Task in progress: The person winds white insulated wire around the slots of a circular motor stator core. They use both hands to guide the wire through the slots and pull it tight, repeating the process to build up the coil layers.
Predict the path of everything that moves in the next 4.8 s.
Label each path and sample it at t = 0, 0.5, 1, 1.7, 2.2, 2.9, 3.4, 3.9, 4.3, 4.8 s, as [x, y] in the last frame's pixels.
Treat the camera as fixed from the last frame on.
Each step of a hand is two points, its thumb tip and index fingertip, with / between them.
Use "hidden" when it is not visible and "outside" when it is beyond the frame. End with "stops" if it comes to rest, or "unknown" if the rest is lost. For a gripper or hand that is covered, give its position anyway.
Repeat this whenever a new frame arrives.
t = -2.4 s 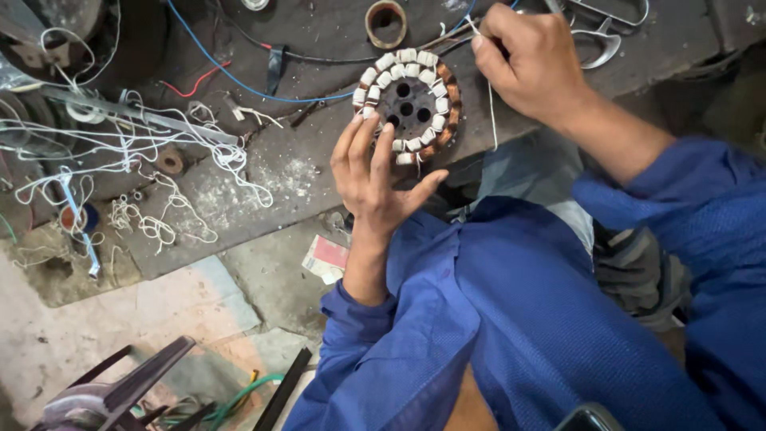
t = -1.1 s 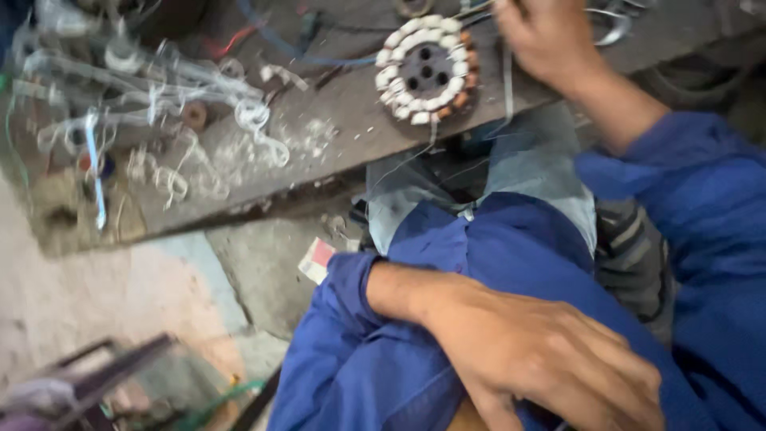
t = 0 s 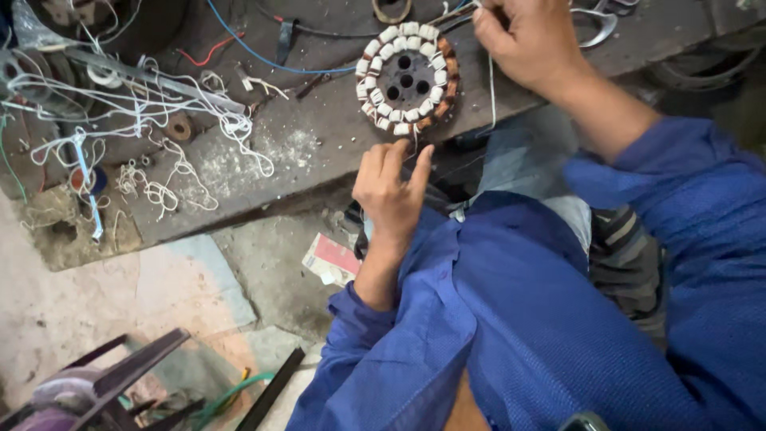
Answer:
white insulated winding wire: [492, 96] [491, 99] [417, 88] [295, 111] [302, 119] [313, 130] [305, 110] [311, 119] [430, 156] [433, 158]
left hand: [425, 148]/[410, 146] [371, 98]/[377, 95] [404, 130]/[360, 86] [185, 117]/[186, 109] unknown
right hand: [483, 17]/[495, 25] [479, 23]/[491, 22] [456, 38]/[466, 40] [426, 57]/[427, 51] [459, 71]/[466, 60] [470, 75]/[478, 68] [473, 66]/[480, 64] [468, 68]/[479, 67] [464, 71]/[476, 70] [444, 146]/[452, 141]

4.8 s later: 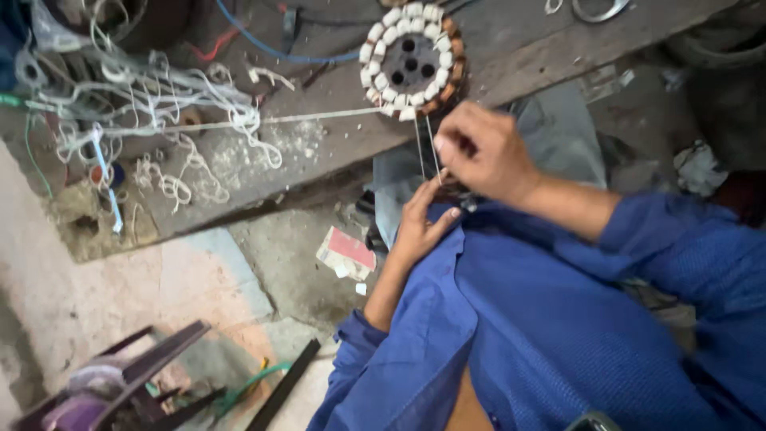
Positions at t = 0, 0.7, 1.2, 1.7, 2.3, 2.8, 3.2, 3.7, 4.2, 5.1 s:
white insulated winding wire: [431, 146] [465, 143] [448, 144] [433, 158] [448, 205] [439, 184] [445, 140] [451, 143] [445, 145] [427, 118]
left hand: [457, 210]/[448, 180] [396, 205]/[396, 199] [430, 168]/[452, 149] [451, 205]/[453, 210] [300, 230]/[305, 235] [309, 238]/[298, 242] [424, 148]/[410, 132] [425, 104]/[419, 95] [417, 103]/[417, 84] [413, 114]/[412, 96]
right hand: [440, 134]/[449, 129] [488, 164]/[497, 175] [480, 199]/[485, 195] [456, 186]/[440, 163] [471, 168]/[472, 179] [463, 136]/[461, 155] [453, 164]/[457, 180] [460, 175]/[464, 176] [457, 169]/[470, 158] [428, 121]/[430, 121]

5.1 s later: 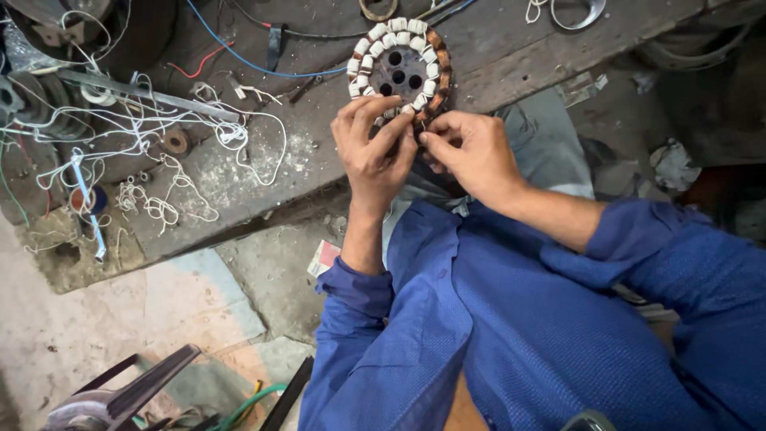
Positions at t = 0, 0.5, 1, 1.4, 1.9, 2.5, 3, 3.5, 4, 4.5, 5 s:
white insulated winding wire: [424, 134] [409, 161] [441, 128] [447, 129] [450, 132] [450, 128] [452, 128] [461, 128] [457, 133] [457, 130] [463, 131]
left hand: [410, 131]/[409, 113] [385, 129]/[359, 94] [376, 134]/[347, 99] [292, 181]/[253, 102] [237, 190]/[264, 87] [237, 191]/[268, 88] [237, 196]/[269, 92] [346, 224]/[452, 203] [558, 397]/[610, 415] [530, 401]/[575, 412] [533, 225]/[543, 186]
right hand: [424, 137]/[425, 137] [440, 154]/[452, 154] [459, 49]/[475, 54] [456, 55]/[471, 55] [463, 45]/[477, 48] [473, 17]/[486, 26] [477, 13]/[490, 24] [487, 1]/[496, 18] [479, 9]/[491, 20] stops

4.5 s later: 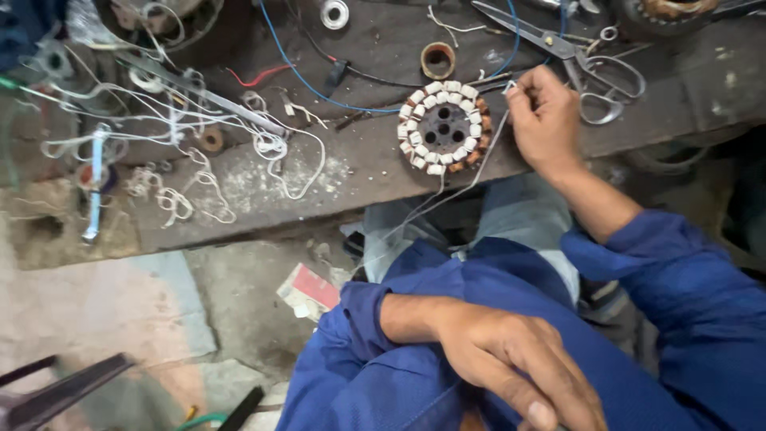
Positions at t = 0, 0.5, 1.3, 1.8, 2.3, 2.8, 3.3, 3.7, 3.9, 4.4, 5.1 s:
left hand: [542, 415]/[580, 429] [556, 256]/[571, 223] [477, 138]/[482, 113] [473, 137]/[472, 130] [448, 134]/[446, 126] [419, 129]/[417, 118] [467, 141]/[462, 133] [452, 136]/[443, 128] [452, 136]/[442, 129] [455, 141]/[452, 131] [453, 137]/[455, 127]
right hand: [514, 86]/[519, 97] [514, 89]/[522, 99] [483, 131]/[489, 118] [479, 138]/[482, 125] [481, 135]/[484, 125] [481, 134]/[487, 121] [476, 138]/[488, 121] [475, 140]/[496, 140] [478, 137]/[498, 140] stops

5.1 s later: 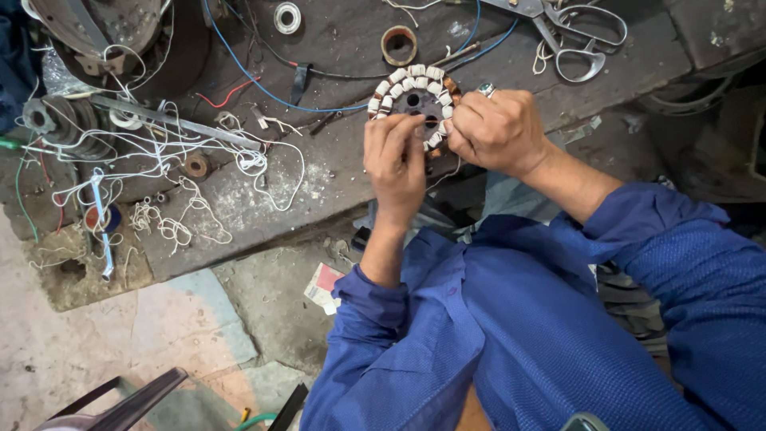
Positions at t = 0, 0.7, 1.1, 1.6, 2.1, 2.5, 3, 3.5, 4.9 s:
white insulated winding wire: [455, 171] [451, 173] [451, 172] [450, 172] [433, 186] [359, 160] [361, 173] [322, 150] [322, 164]
left hand: [420, 129]/[419, 119] [562, 414]/outside outside [460, 226]/[454, 226] [409, 176]/[404, 177] [336, 171]/[330, 155] [335, 198]/[331, 178] [247, 177]/[229, 174] [400, 168]/[392, 159]
right hand: [447, 121]/[468, 124] [443, 113]/[465, 120] [440, 116]/[463, 119] [445, 110]/[464, 117] [430, 129]/[462, 128] [417, 258]/[429, 246] [397, 163]/[404, 149] [395, 103]/[403, 103] [436, 63]/[447, 75]

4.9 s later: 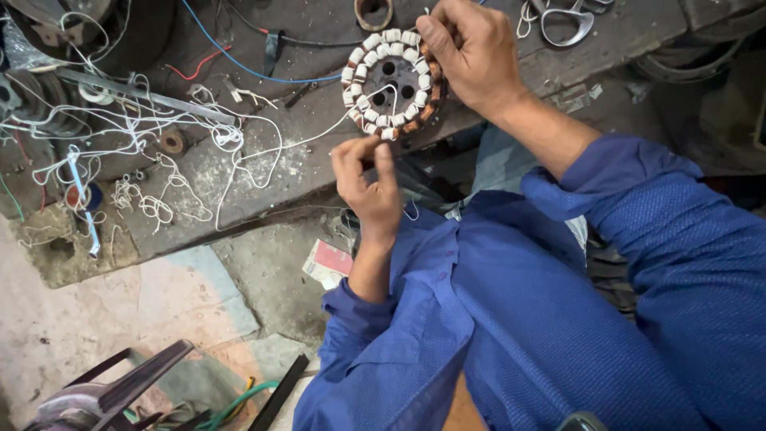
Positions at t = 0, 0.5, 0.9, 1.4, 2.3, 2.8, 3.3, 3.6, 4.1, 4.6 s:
white insulated winding wire: [305, 141] [310, 140] [408, 148] [400, 171] [380, 205] [383, 201] [394, 153] [392, 146] [380, 152] [291, 169]
left hand: [389, 143]/[380, 134] [387, 137]/[384, 136] [427, 170]/[429, 179] [409, 219]/[408, 207] [359, 262]/[376, 278] [365, 260]/[373, 270] [373, 178]/[365, 173] [395, 145]/[388, 145] [371, 181]/[365, 168] [225, 239]/[177, 229]
right hand: [423, 23]/[438, 36] [424, 17]/[439, 33] [423, 17]/[441, 35] [417, 52]/[439, 53] [401, 170]/[393, 173] [405, 171]/[402, 174] [407, 171]/[406, 173] [407, 167]/[404, 172] [407, 160]/[398, 148] [412, 162]/[402, 152]

